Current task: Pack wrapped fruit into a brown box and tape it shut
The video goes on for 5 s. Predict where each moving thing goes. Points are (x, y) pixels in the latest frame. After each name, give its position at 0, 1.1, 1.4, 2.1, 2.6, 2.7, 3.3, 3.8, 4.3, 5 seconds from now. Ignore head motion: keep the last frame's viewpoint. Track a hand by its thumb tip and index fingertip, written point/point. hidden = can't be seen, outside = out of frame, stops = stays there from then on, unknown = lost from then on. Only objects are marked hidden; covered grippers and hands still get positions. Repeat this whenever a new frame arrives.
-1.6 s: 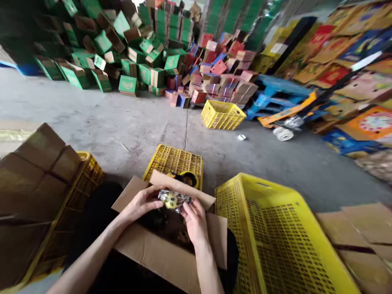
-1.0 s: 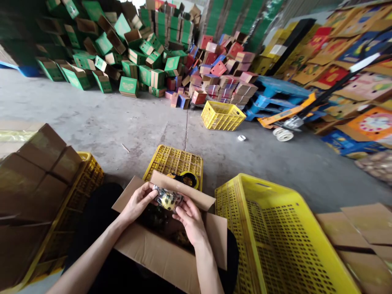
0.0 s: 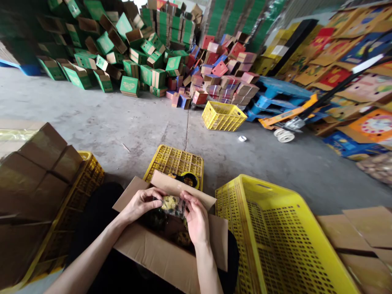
plastic-wrapped yellow-green fruit: hidden hidden hidden hidden hidden hidden hidden (171, 213) (171, 203) (173, 204)
left hand: (162, 203)/(162, 202) (164, 202)/(157, 200) (162, 203)/(159, 186) (163, 208)/(162, 196) (163, 208)/(166, 190) (162, 203)/(165, 191) (163, 205)/(167, 196) (165, 206)/(170, 201) (162, 195)/(159, 197) (165, 197)/(161, 201)
right hand: (192, 201)/(186, 196) (172, 211)/(176, 195) (172, 210)/(174, 197) (185, 204)/(184, 192) (179, 209)/(180, 201) (180, 210)/(178, 210) (185, 227)/(180, 213) (169, 214)/(174, 204) (182, 205)/(181, 202) (186, 202)/(183, 200)

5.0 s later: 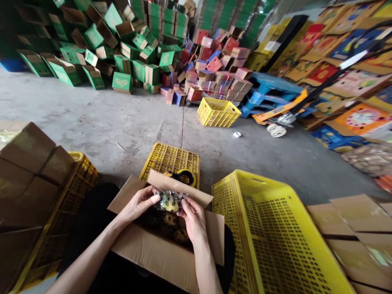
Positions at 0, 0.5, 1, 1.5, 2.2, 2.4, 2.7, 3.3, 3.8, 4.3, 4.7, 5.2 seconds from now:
left hand: (161, 195)/(157, 199) (158, 191)/(154, 195) (164, 206)/(168, 197) (162, 209)/(161, 196) (162, 206)/(167, 196) (162, 206)/(164, 195) (161, 208)/(164, 191) (162, 208)/(163, 199) (161, 214)/(166, 190) (161, 202)/(163, 195) (161, 210)/(164, 194) (163, 208)/(166, 200)
right hand: (182, 199)/(180, 197) (176, 205)/(179, 190) (175, 203)/(176, 198) (173, 208)/(174, 191) (171, 213)/(172, 196) (179, 206)/(182, 189) (172, 207)/(173, 197) (169, 212)/(174, 192) (170, 212)/(173, 197) (173, 215)/(174, 192) (170, 213)/(175, 191) (168, 215)/(173, 195)

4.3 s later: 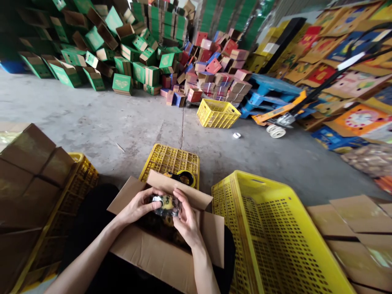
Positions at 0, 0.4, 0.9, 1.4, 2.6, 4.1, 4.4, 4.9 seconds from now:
plastic-wrapped yellow-green fruit: (167, 204) (166, 204) (167, 207) (165, 206) (170, 201) (172, 211) (173, 210) hidden
plastic-wrapped yellow spotted fruit: hidden hidden hidden hidden hidden (166, 220) (166, 220) (168, 206)
left hand: (161, 203)/(163, 196) (160, 211)/(164, 195) (162, 209)/(165, 201) (161, 213)/(164, 198) (161, 211)/(166, 185) (158, 205)/(164, 194) (158, 204)/(164, 193) (160, 203)/(168, 193)
right hand: (172, 215)/(174, 193) (170, 214)/(175, 192) (167, 216)/(173, 196) (168, 214)/(170, 199) (172, 211)/(175, 197) (177, 218)/(173, 207) (175, 237)/(167, 232) (179, 207)/(180, 204)

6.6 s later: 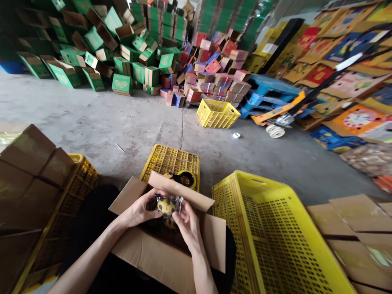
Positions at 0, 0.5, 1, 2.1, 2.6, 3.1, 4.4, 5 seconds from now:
left hand: (162, 214)/(165, 195) (165, 211)/(167, 199) (163, 214)/(166, 200) (163, 213)/(165, 199) (164, 209)/(168, 198) (163, 216)/(167, 199) (165, 211)/(169, 203) (164, 209)/(169, 195)

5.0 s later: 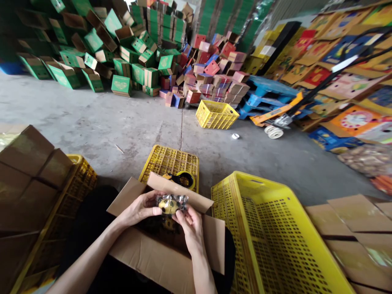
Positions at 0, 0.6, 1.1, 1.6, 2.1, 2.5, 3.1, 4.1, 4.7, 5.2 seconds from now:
plastic-wrapped yellow spotted fruit: (170, 205) (165, 208) (168, 210) (167, 208) (168, 207) (167, 212) (170, 209) (179, 215) (172, 215) (173, 219)
left hand: (163, 210)/(168, 196) (162, 213)/(166, 201) (163, 212)/(166, 200) (162, 212)/(162, 199) (161, 211)/(161, 199) (162, 215)/(163, 203) (163, 211)/(169, 201) (158, 203)/(163, 194) (157, 202)/(162, 193) (153, 202)/(159, 191)
right hand: (178, 210)/(177, 203) (177, 209)/(174, 200) (171, 216)/(176, 197) (176, 210)/(176, 202) (179, 209)/(180, 199) (166, 220)/(170, 201) (171, 218)/(175, 204) (183, 223)/(180, 208) (167, 234)/(164, 216) (176, 228)/(171, 218)

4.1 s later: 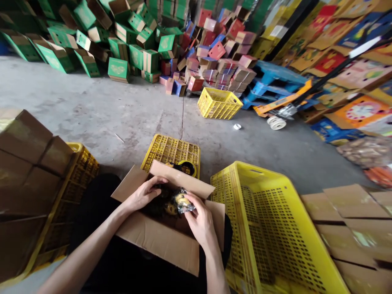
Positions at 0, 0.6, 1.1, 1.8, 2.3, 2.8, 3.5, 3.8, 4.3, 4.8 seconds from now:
plastic-wrapped yellow spotted fruit: (183, 202) (175, 202) (177, 206) (177, 201) (177, 211) hidden hidden hidden hidden hidden
left hand: (163, 190)/(167, 182) (162, 190)/(166, 181) (157, 190)/(163, 180) (160, 187)/(166, 175) (158, 182)/(164, 170) stops
right hand: (187, 209)/(183, 196) (171, 219)/(167, 202) (180, 213)/(175, 205) (170, 215)/(167, 204) (189, 206)/(184, 203) (175, 191)/(170, 187) (163, 193)/(159, 191) (167, 195)/(160, 193) (168, 192)/(161, 190) (183, 202)/(177, 193)

